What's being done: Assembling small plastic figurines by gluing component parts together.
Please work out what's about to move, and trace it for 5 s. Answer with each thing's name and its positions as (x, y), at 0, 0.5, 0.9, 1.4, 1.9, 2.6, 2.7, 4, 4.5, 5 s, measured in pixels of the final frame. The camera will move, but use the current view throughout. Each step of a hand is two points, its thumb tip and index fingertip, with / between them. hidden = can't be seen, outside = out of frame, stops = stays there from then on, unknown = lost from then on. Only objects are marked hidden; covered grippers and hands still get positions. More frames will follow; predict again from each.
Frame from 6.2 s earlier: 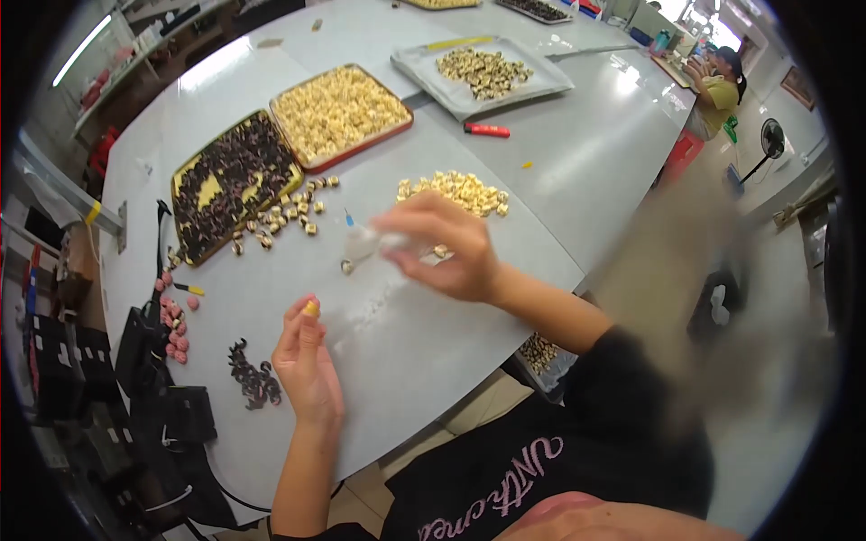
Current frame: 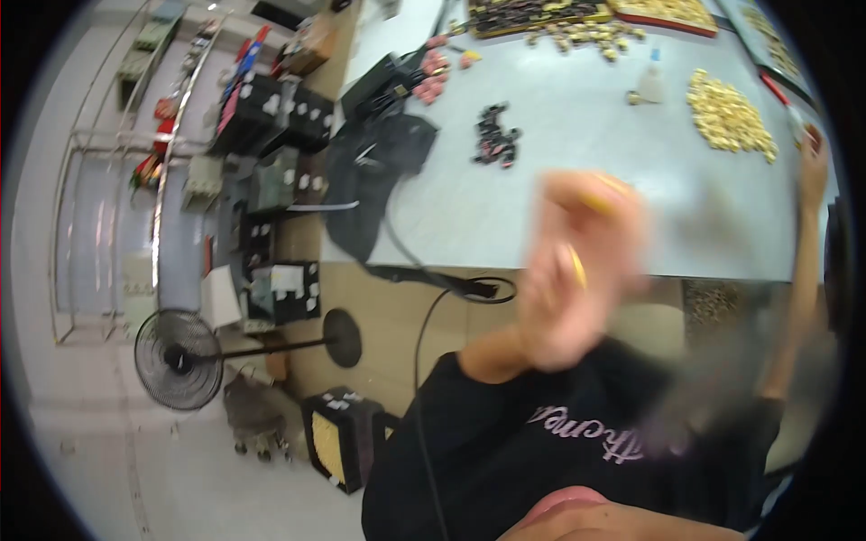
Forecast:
glue bottle with blue nozzle: (651, 84) (651, 84) (651, 84) (651, 84) (650, 76) (669, 106) (669, 107) (659, 114) (663, 116) (672, 117)
black C-shaped plastic piece: hidden hidden hidden hidden (609, 153) (623, 189) stops
left hand: (566, 258)/(607, 182) (493, 117)/(486, 107) (482, 104)/(482, 98) (568, 95)/(569, 83) (613, 167)/(607, 135) (626, 218)/(626, 141) (625, 218)/(626, 141) (624, 220)/(625, 137) (616, 238)/(623, 138) (622, 233)/(625, 135)

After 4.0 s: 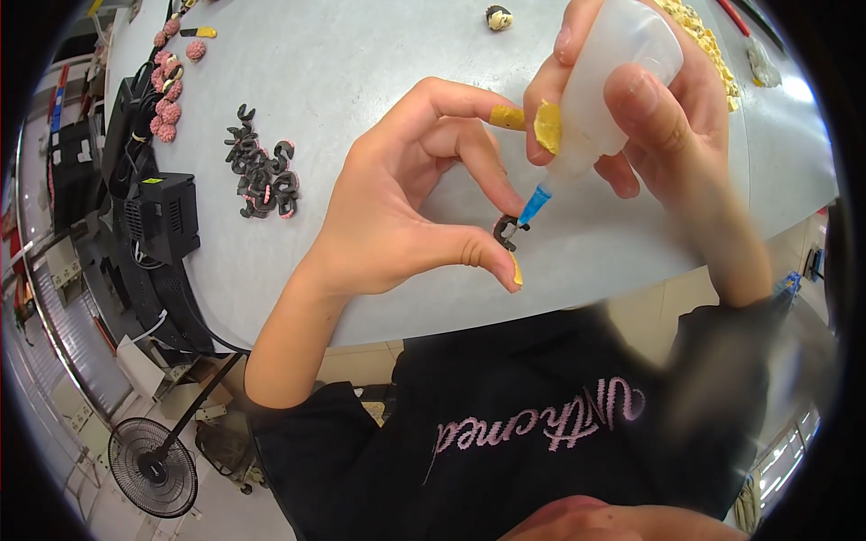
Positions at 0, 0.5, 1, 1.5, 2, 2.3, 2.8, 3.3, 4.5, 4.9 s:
glue bottle with blue nozzle: (609, 84) (615, 86) (635, 90) (653, 55) (647, 62) (595, 96) (612, 116) stops
black C-shaped plastic piece: (507, 231) (506, 230) (507, 230) (502, 209) (458, 193) (453, 171) (452, 169) hidden (460, 176) (459, 169)
cream plastic figurine part: hidden hidden hidden hidden hidden hidden hidden hidden (731, 89) (695, 154)
left hand: (518, 283)/(513, 114) (506, 313)/(507, 115) (516, 315)/(509, 103) (513, 268)/(499, 89) (474, 231)/(461, 100) (467, 210)/(453, 82) (472, 202)/(459, 82) unknown
right hand: (604, 65)/(571, 42) (592, 79)/(569, 50) (609, 76)/(591, 37) (650, 38)/(611, 7) (616, 84)/(646, 19) (566, 123)/(591, 55) (675, 71)/(689, 54) (667, 58)/(670, 50) (725, 102)/(729, 88) (691, 174)/(700, 154)

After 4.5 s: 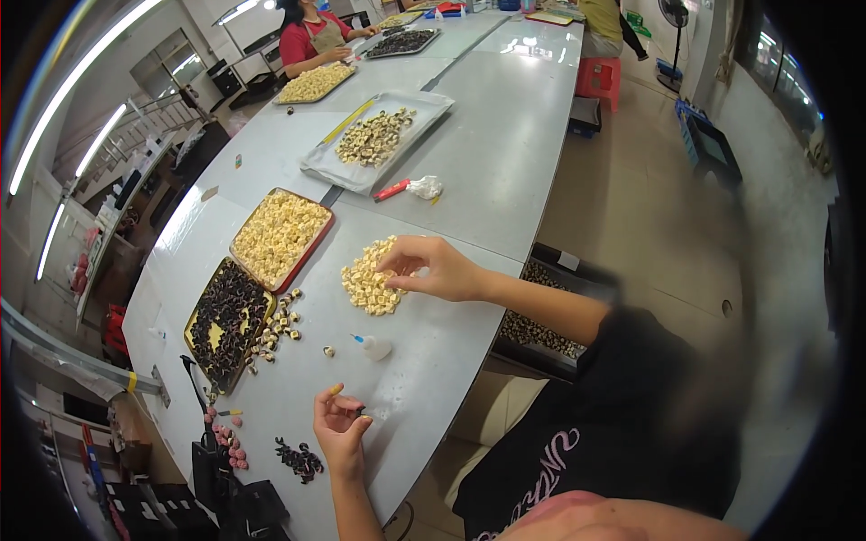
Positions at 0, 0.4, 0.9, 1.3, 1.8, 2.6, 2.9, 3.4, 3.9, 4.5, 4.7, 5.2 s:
black C-shaped plastic piece: (360, 411) (359, 409) (365, 409) (368, 412) (369, 414) (377, 410) (374, 413) (377, 413) (380, 408) (376, 414) (369, 413) (359, 413)
cream plastic figurine part: (388, 275) (400, 320) (408, 351) (394, 380) (373, 399) (381, 395) (382, 405) (381, 409) (384, 404) (379, 410) (373, 409) (363, 410)
left hand: (372, 415)/(340, 384) (373, 414)/(342, 388) (380, 415)/(355, 397) (385, 419)/(357, 403) (388, 421)/(356, 406) (395, 416)/(363, 397) (394, 417)/(361, 399) (397, 416)/(366, 400) (392, 415)/(369, 398) (377, 413)/(369, 401) (374, 411)/(365, 400) (369, 412)/(357, 399)
right hand: (391, 284)/(390, 273) (408, 326)/(403, 316) (416, 361)/(403, 351) (402, 387)/(389, 377) (382, 403)/(372, 395) (391, 397)/(380, 387) (389, 403)/(377, 392) (383, 407)/(367, 396) (390, 403)/(370, 374) (381, 410)/(369, 377) (376, 409)/(365, 378) (369, 406)/(357, 389)

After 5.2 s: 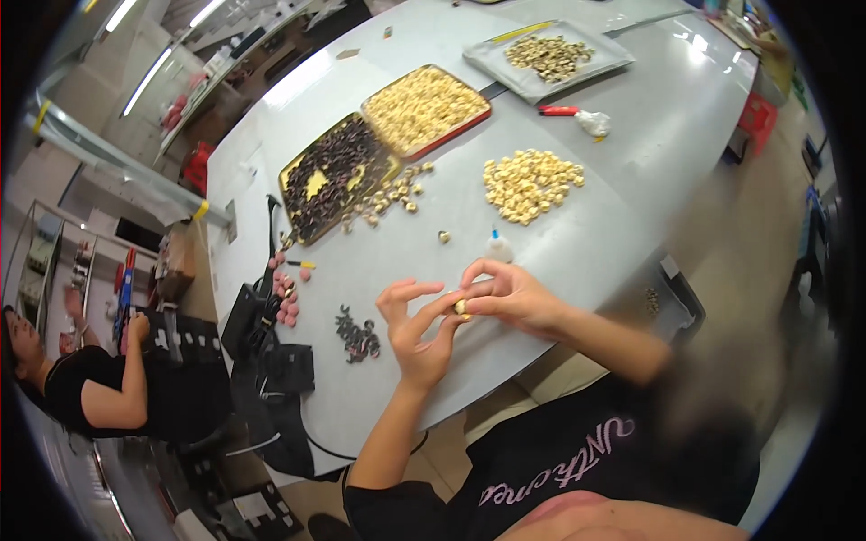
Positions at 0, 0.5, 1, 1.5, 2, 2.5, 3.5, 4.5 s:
black C-shaped plastic piece: (456, 308) (463, 308) (440, 295) (428, 293) (419, 291) (409, 288) (423, 291) (363, 305)
cream plastic figurine part: (461, 307) (470, 307) (447, 292) (434, 290) (424, 288) (414, 284) (429, 288) (357, 304)
left hand: (464, 311)/(462, 293) (468, 311)/(471, 292) (457, 304)/(447, 281) (449, 302)/(435, 275) (437, 303)/(416, 277) (424, 298)/(405, 277) (432, 292)/(424, 269) (349, 322)/(356, 284)
right hand: (472, 306)/(465, 284) (475, 307)/(467, 272) (459, 292)/(451, 279) (446, 290)/(436, 277) (438, 286)/(424, 281) (431, 278)/(418, 279) (437, 286)/(430, 281) (548, 253)/(551, 250)

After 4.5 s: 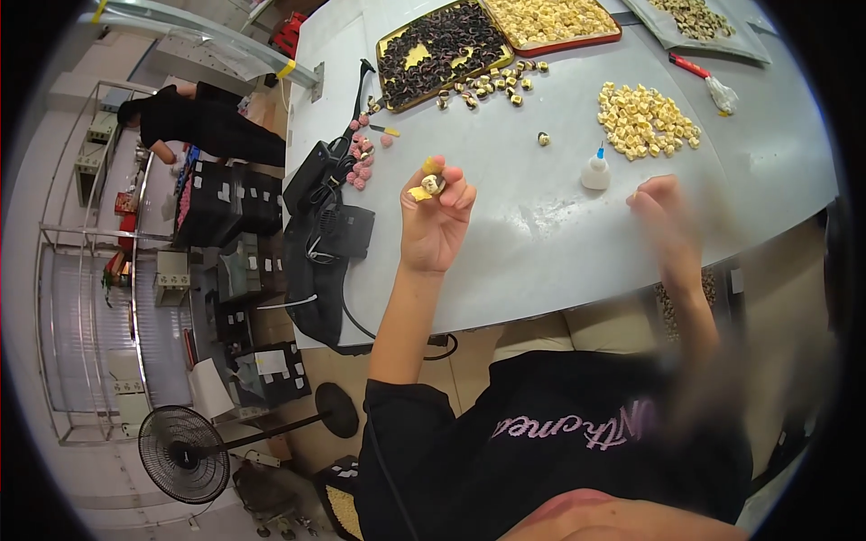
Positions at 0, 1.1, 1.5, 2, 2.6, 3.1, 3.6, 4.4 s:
glue bottle with blue nozzle: (595, 172) (595, 172) (595, 172) (595, 172) (580, 128) (567, 96) (558, 120) (552, 142)
black C-shaped plastic piece: hidden hidden hidden (426, 167) (478, 179) (530, 193) (531, 214) (539, 225)
left hand: (417, 199)/(435, 161) (498, 120)/(506, 104) (421, 178)/(414, 169) (437, 170)/(429, 164) (515, 179)/(514, 162) (530, 200)/(531, 169) (530, 216)/(528, 170) (536, 229)/(536, 182)
right hand: (641, 199)/(644, 198) (640, 209)/(638, 204) (640, 204)/(634, 196) (620, 190)/(626, 157) (597, 146)/(596, 130) (592, 80)/(572, 82) (566, 108)/(567, 121) (550, 128)/(551, 140)

